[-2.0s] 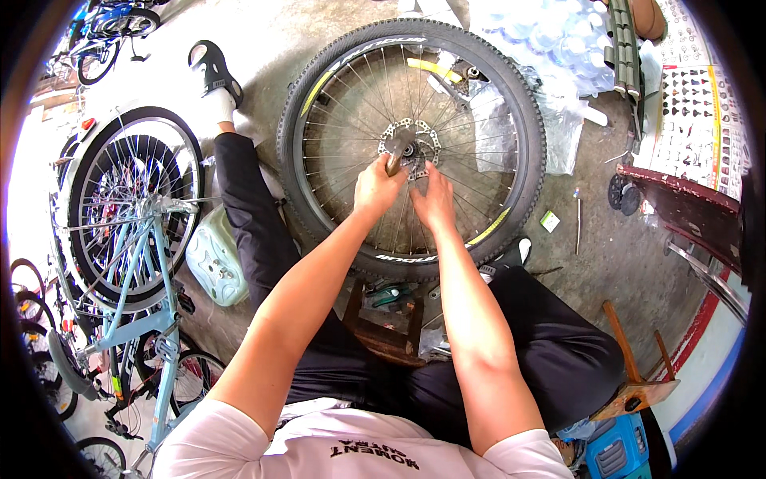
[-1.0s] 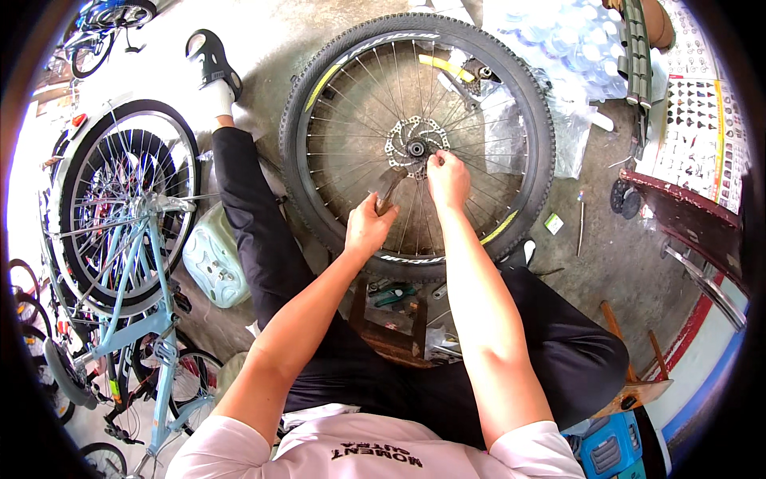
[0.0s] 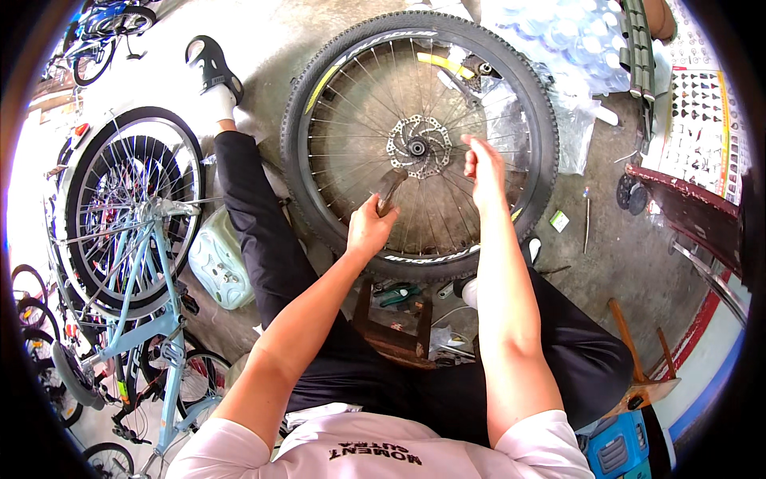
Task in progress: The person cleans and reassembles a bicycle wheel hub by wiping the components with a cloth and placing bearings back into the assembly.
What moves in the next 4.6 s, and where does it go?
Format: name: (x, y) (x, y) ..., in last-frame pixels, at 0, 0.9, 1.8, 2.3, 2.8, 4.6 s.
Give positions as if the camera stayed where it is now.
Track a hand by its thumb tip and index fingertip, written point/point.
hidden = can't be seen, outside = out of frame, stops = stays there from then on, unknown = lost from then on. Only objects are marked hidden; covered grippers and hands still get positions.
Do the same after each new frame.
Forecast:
small hammer: (388, 190) (386, 190) (388, 195) (390, 196) (398, 199) (452, 158)
left hand: (397, 211)/(386, 207) (395, 209)/(385, 203) (397, 213)/(385, 212) (400, 214)/(389, 212) (403, 217)/(391, 216) (378, 203)/(368, 205)
right hand: (474, 141)/(464, 140) (461, 138)/(464, 137) (447, 158)/(442, 149) (452, 161)/(450, 164) (463, 15)/(452, 7) (448, 169)/(443, 169)

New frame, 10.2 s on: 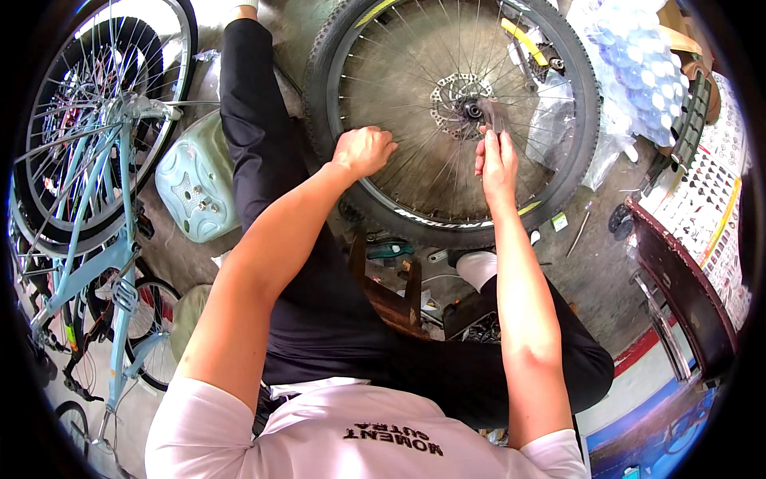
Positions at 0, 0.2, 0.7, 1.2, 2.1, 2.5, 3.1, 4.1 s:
small hammer: (493, 121) (492, 122) (486, 126) (490, 128) (582, 174) (622, 275) (548, 244) (518, 262)
left hand: (392, 147)/(381, 147) (393, 146)/(381, 147) (392, 148)/(380, 149) (393, 148)/(382, 147) (390, 148)/(383, 141) (397, 167)/(393, 159) (419, 212)/(414, 204) (456, 226)/(450, 218)
right hand: (491, 133)/(481, 130) (489, 135)/(480, 133) (482, 138)/(476, 137) (487, 144)/(477, 138) (579, 183)/(585, 174) (610, 272)/(614, 273) (537, 240)/(545, 241) (548, 216)/(563, 212)

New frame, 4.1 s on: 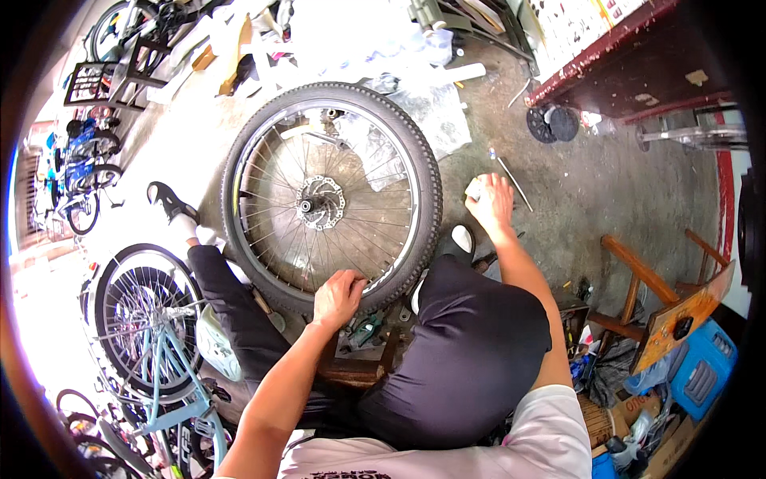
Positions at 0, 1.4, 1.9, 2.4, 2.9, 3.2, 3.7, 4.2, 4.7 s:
small green and white cardboard box: (474, 189) (183, 332) (187, 325) (197, 321) (217, 322) (222, 317) (220, 330) (229, 331) (217, 329)
bicycle wheel with disc rotor and knobby tire: (321, 202) (264, 264) stops
left hand: (362, 283)/(358, 281) (203, 302)/(199, 266) (202, 296)/(198, 262) (204, 296)/(203, 266) (225, 290)/(226, 269) (233, 291)/(235, 270) (230, 298)/(234, 278) (240, 300)/(244, 280) (226, 299)/(230, 279)
right hand: (474, 199)/(482, 181) (212, 313)/(203, 291) (218, 307)/(202, 278) (220, 286)/(226, 272) (239, 297)/(254, 291) (249, 289)/(260, 286) (244, 297)/(257, 300) (251, 298)/(269, 305) (234, 292)/(242, 288)

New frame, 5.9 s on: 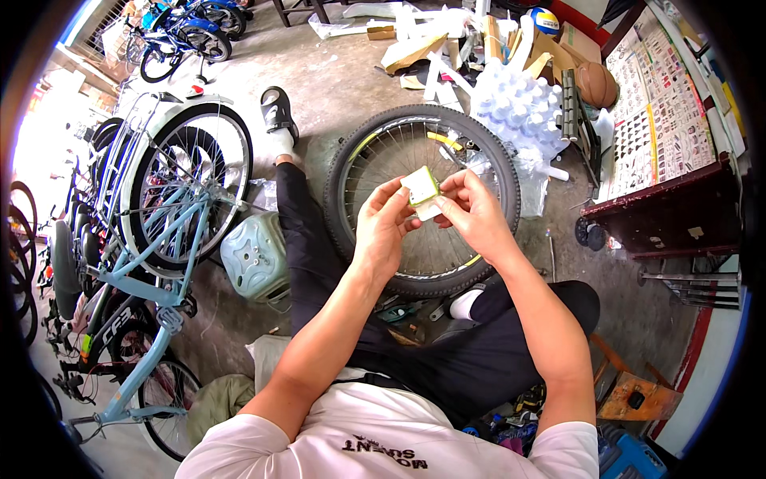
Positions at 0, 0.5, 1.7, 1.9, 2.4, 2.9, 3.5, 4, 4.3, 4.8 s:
small green and white cardboard box: (421, 188) (419, 206) (421, 203) (421, 206) (424, 208) (421, 204) (418, 203) (417, 199) (416, 200) (414, 195)
left hand: (401, 190)/(402, 177) (407, 189)/(413, 186) (427, 227)/(421, 186) (427, 230)/(425, 188) (428, 231)/(428, 191) (429, 227)/(425, 185) (423, 225)/(418, 185) (419, 219)/(414, 179) stops
right hand: (442, 197)/(441, 189) (438, 201)/(433, 209) (447, 197)/(443, 210) (444, 198)/(442, 210) (446, 202)/(442, 212) (453, 199)/(442, 205) (449, 203)/(438, 184) (437, 200)/(434, 187) (442, 196)/(435, 192) (436, 204)/(427, 196)

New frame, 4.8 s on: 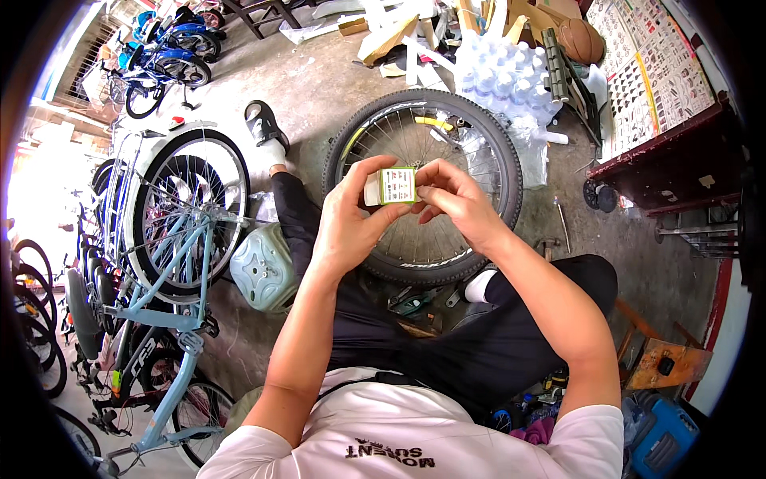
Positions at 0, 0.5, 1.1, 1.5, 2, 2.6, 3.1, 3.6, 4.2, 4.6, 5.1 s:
small green and white cardboard box: (396, 186) (405, 162) (407, 171) (408, 166) (417, 147) (410, 154) (414, 173) (415, 193) (443, 285) (437, 221) (424, 178)
left hand: (405, 208)/(393, 164) (396, 194)/(375, 158) (394, 198)/(383, 176) (393, 190)/(381, 182) (409, 172)/(401, 178) (390, 156)/(391, 139) (395, 174)/(396, 157) (393, 183)/(394, 171) (423, 255)/(420, 256) (404, 189)/(414, 193) (405, 176)/(406, 157)
right hand: (421, 192)/(411, 185) (422, 185)/(429, 185) (426, 192)/(436, 191) (425, 188)/(437, 188) (436, 162)/(446, 166) (431, 175)/(442, 175) (439, 174)/(439, 154) (446, 182)/(441, 173) (464, 261)/(460, 258) (463, 200)/(460, 200) (455, 175)/(451, 174)

